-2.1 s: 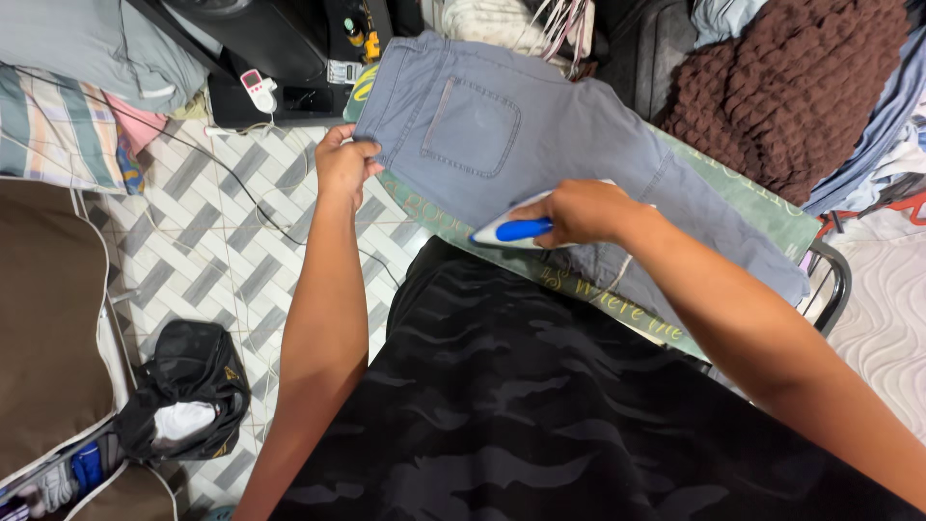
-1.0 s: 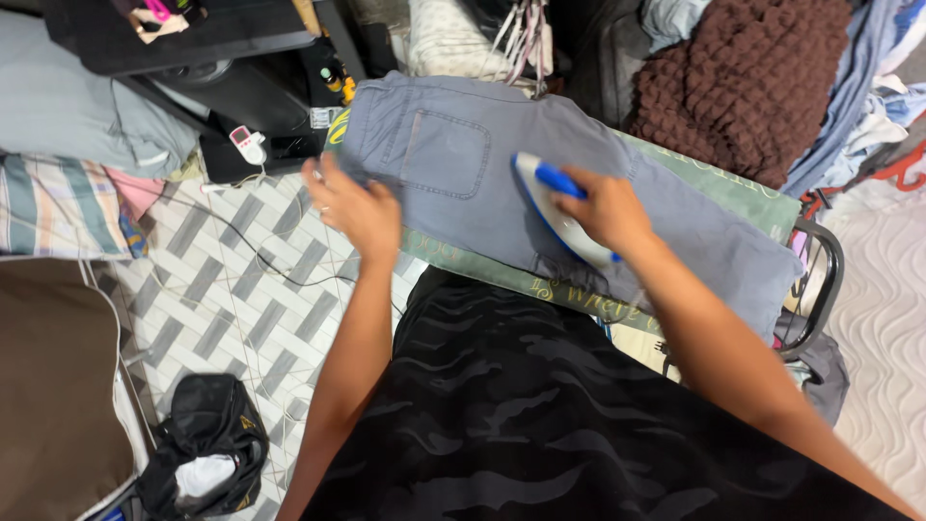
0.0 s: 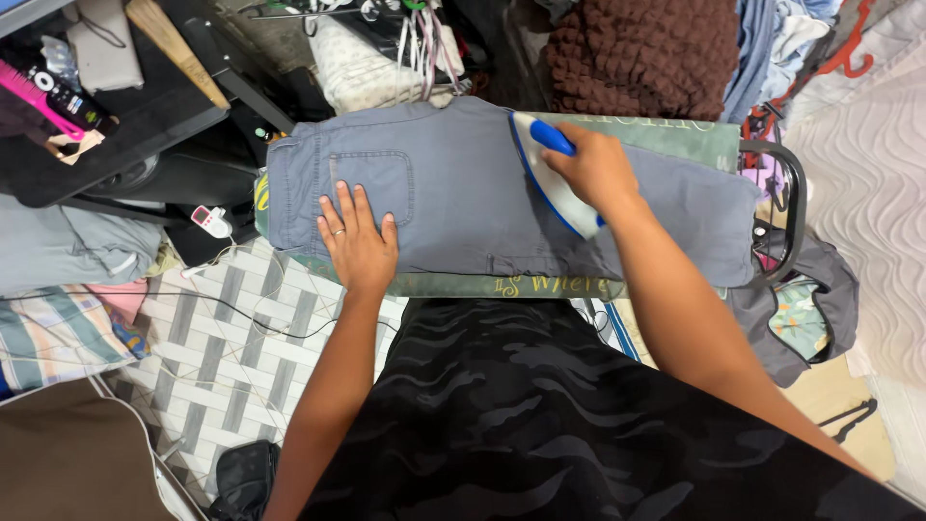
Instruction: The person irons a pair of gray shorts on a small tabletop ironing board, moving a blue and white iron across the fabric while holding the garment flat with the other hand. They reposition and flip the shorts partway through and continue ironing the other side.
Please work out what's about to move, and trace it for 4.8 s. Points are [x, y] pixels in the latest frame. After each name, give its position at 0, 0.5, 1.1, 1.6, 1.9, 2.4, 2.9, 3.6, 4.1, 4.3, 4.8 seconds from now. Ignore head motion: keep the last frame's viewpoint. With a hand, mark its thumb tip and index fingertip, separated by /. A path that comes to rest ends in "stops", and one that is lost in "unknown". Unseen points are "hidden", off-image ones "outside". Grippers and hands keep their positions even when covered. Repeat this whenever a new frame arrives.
blue and white iron: [556, 171] [615, 202] [592, 199] [557, 156] [591, 167] [564, 155] [610, 152] [630, 163] [649, 213] [613, 214] [635, 246]
gray shorts: [499, 195] [499, 195] [499, 223] [494, 219] [501, 216] [495, 217] [493, 210] [499, 178] stops
left hand: [389, 216]/[355, 186] [492, 222]/[481, 181] [479, 117]/[475, 112] [465, 108]/[465, 104] [468, 106]/[466, 102] [462, 110]/[462, 107] [461, 104]/[461, 102] [515, 238]/[498, 196] stops
right hand: [544, 160]/[550, 133] [604, 198]/[605, 164] [577, 195]/[572, 169] [543, 153]/[547, 129] [576, 156]/[582, 132] [551, 143]/[557, 122] [603, 139]/[608, 126] [626, 149]/[635, 132] [644, 214]/[636, 183] [608, 218]/[606, 190] [630, 256]/[615, 226]

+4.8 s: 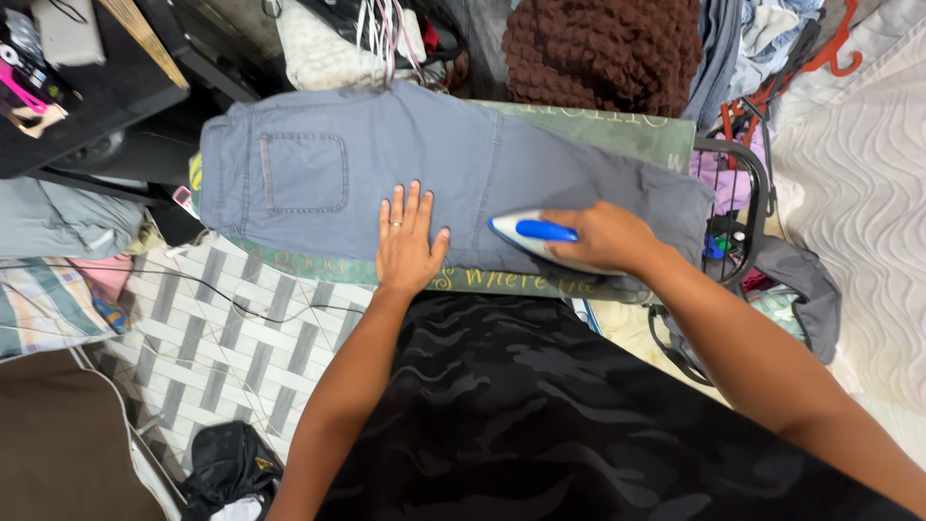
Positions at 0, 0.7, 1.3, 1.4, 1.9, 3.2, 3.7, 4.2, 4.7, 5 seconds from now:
blue and white iron: [560, 242] [513, 226] [476, 231] [439, 222] [533, 227] [546, 165] [593, 175] [677, 183] [644, 235] [642, 252]
left hand: [444, 235]/[426, 194] [374, 227]/[348, 201] [352, 221]/[329, 193] [351, 221]/[330, 193] [361, 219]/[337, 191] [461, 210]/[445, 170] [468, 212]/[447, 172] [469, 214]/[447, 173] [466, 217]/[444, 176] [462, 219]/[444, 178]
right hand: [552, 252]/[543, 221] [500, 242]/[473, 215] [472, 247]/[443, 214] [437, 235]/[415, 202] [529, 244]/[512, 207] [539, 154]/[547, 131] [586, 168]/[590, 139] [667, 185]/[682, 150] [626, 242]/[626, 207] [634, 266]/[622, 234]

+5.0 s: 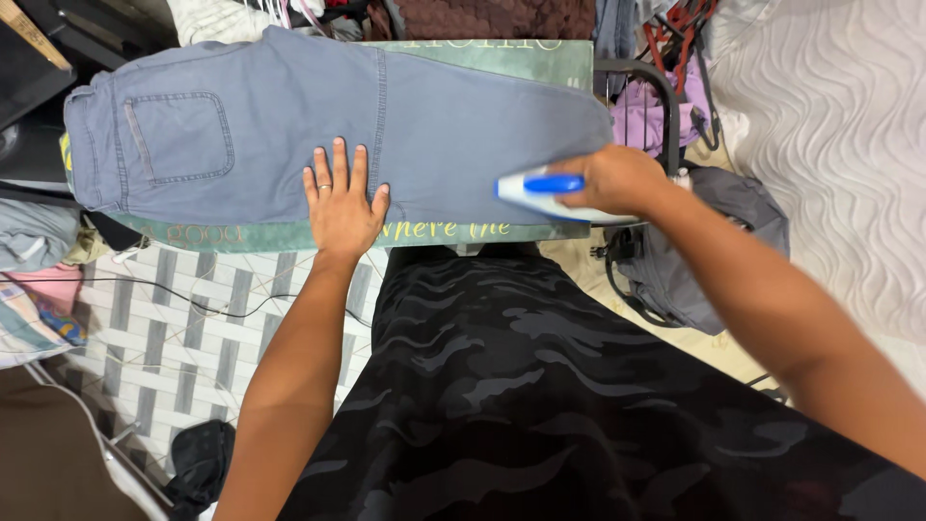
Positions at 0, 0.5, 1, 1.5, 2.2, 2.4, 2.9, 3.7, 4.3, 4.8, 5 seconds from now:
blue and white iron: [567, 194] [542, 199] [517, 205] [456, 202] [474, 154] [492, 171] [538, 192] [618, 174] [632, 164] [653, 145] [653, 145]
gray shorts: [342, 130] [342, 130] [342, 130] [342, 130] [342, 130] [342, 130] [342, 130] [342, 130] [342, 130] [348, 156] [343, 159]
left hand: [385, 187]/[359, 146] [379, 182]/[355, 147] [370, 185]/[345, 143] [368, 182]/[343, 142] [417, 168]/[400, 120] [416, 169]/[398, 121] [412, 173]/[393, 124] [416, 171]/[409, 129] [481, 133]/[488, 95] [412, 93]/[394, 78] [389, 92]/[369, 87]
right hand: [560, 209]/[546, 180] [533, 212]/[517, 176] [518, 224]/[505, 191] [464, 216]/[469, 184] [480, 146]/[498, 104] [499, 173]/[519, 135] [536, 187]/[559, 153] [608, 163]/[633, 135] [615, 156]/[639, 133] [446, 246]/[443, 224] [440, 236]/[434, 224]

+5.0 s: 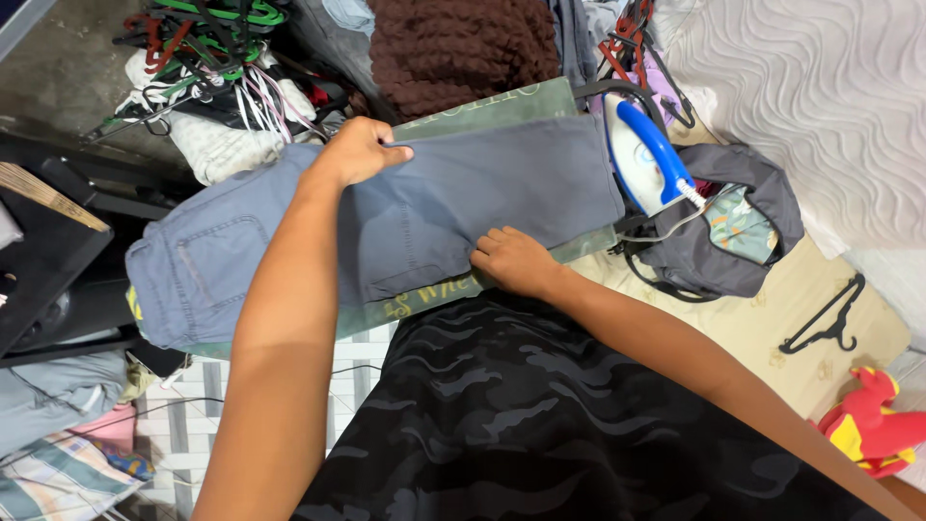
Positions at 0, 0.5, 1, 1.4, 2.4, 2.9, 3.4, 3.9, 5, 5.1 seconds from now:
gray shorts: [379, 224] [360, 228] [350, 210] [360, 209] [373, 208] [373, 210] [373, 218] [365, 216] stops
left hand: [408, 157]/[387, 156] [381, 163]/[358, 121] [414, 262]/[369, 225] [363, 295]/[354, 272] [479, 249]/[450, 196] [454, 265]/[429, 210] [502, 208]/[493, 182] [539, 177]/[524, 126] [475, 235]/[445, 194] [484, 243]/[458, 199]
right hand: [484, 269]/[476, 260] [506, 199]/[506, 193] [530, 170]/[551, 168] [568, 134]/[585, 126] [592, 194]/[598, 195] [586, 193]/[594, 205] [591, 198]/[589, 204] [590, 209]/[604, 199] [545, 181]/[553, 140] [544, 203]/[556, 160]

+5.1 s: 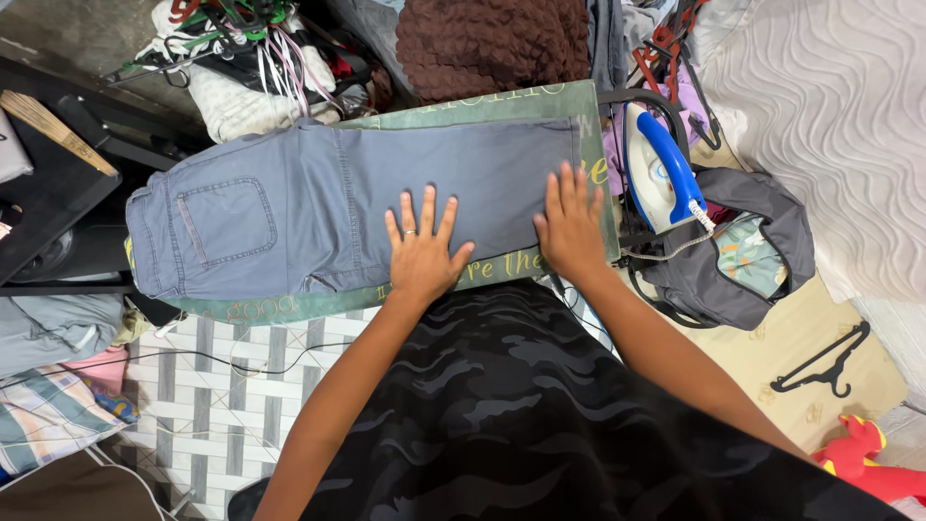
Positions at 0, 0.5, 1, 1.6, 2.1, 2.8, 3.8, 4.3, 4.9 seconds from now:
blue and white iron: [661, 166] [661, 166] [661, 166] [661, 166] [656, 176] [426, 255] [372, 200] [436, 178] [484, 181]
left hand: [471, 246]/[450, 198] [503, 257]/[498, 241] [507, 255]/[501, 243] [548, 268]/[564, 231] [525, 263]/[530, 221] [375, 246]/[374, 226] [364, 241]/[362, 222] [422, 231]/[423, 204] [461, 238]/[447, 196]
right hand: [538, 214]/[554, 173] [570, 245]/[576, 229] [568, 240]/[580, 232] [574, 219]/[573, 188] [659, 168]/[670, 138] [445, 247]/[431, 199] [397, 185]/[394, 135] [450, 164]/[452, 123] [483, 157]/[491, 110]

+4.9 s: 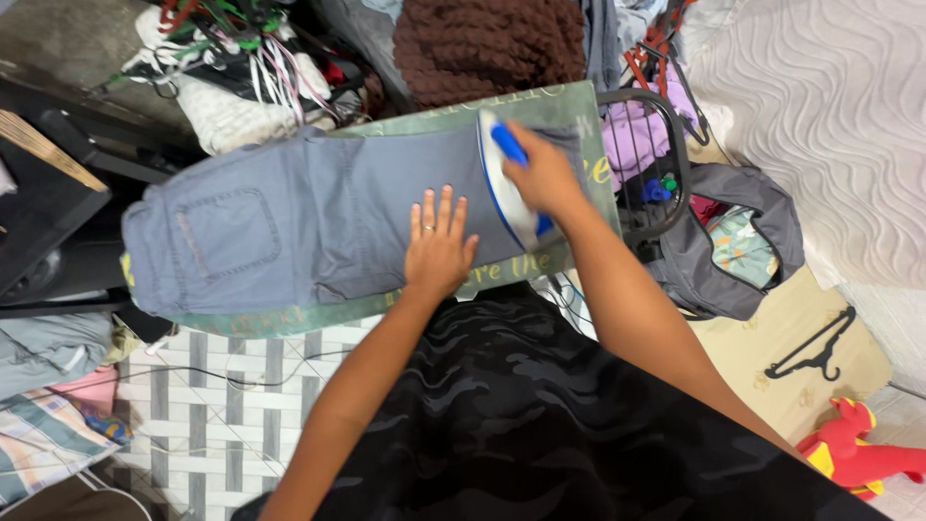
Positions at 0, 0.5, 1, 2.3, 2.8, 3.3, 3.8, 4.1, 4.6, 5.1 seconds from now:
blue and white iron: [514, 178] [561, 198] [614, 177] [661, 211] [677, 217] [643, 220] [663, 221] [603, 216] [620, 200] [637, 137]
gray shorts: [354, 214] [354, 214] [354, 214] [354, 214] [354, 214] [382, 203] [387, 206] [372, 210] stops
left hand: [477, 237]/[461, 196] [472, 238]/[458, 197] [470, 241]/[457, 200] [528, 258]/[537, 242] [568, 247]/[581, 234] [526, 238]/[522, 238] [530, 249]/[529, 245] [518, 227]/[510, 210] [521, 235]/[503, 192] [508, 233]/[486, 196]
right hand: [500, 156]/[507, 108] [552, 190]/[557, 146] [609, 180]/[594, 134] [659, 221]/[651, 176] [666, 227]/[662, 181] [645, 239]/[610, 209] [670, 246]/[630, 219] [605, 211]/[599, 178] [602, 193]/[596, 152] [624, 143]/[626, 102]

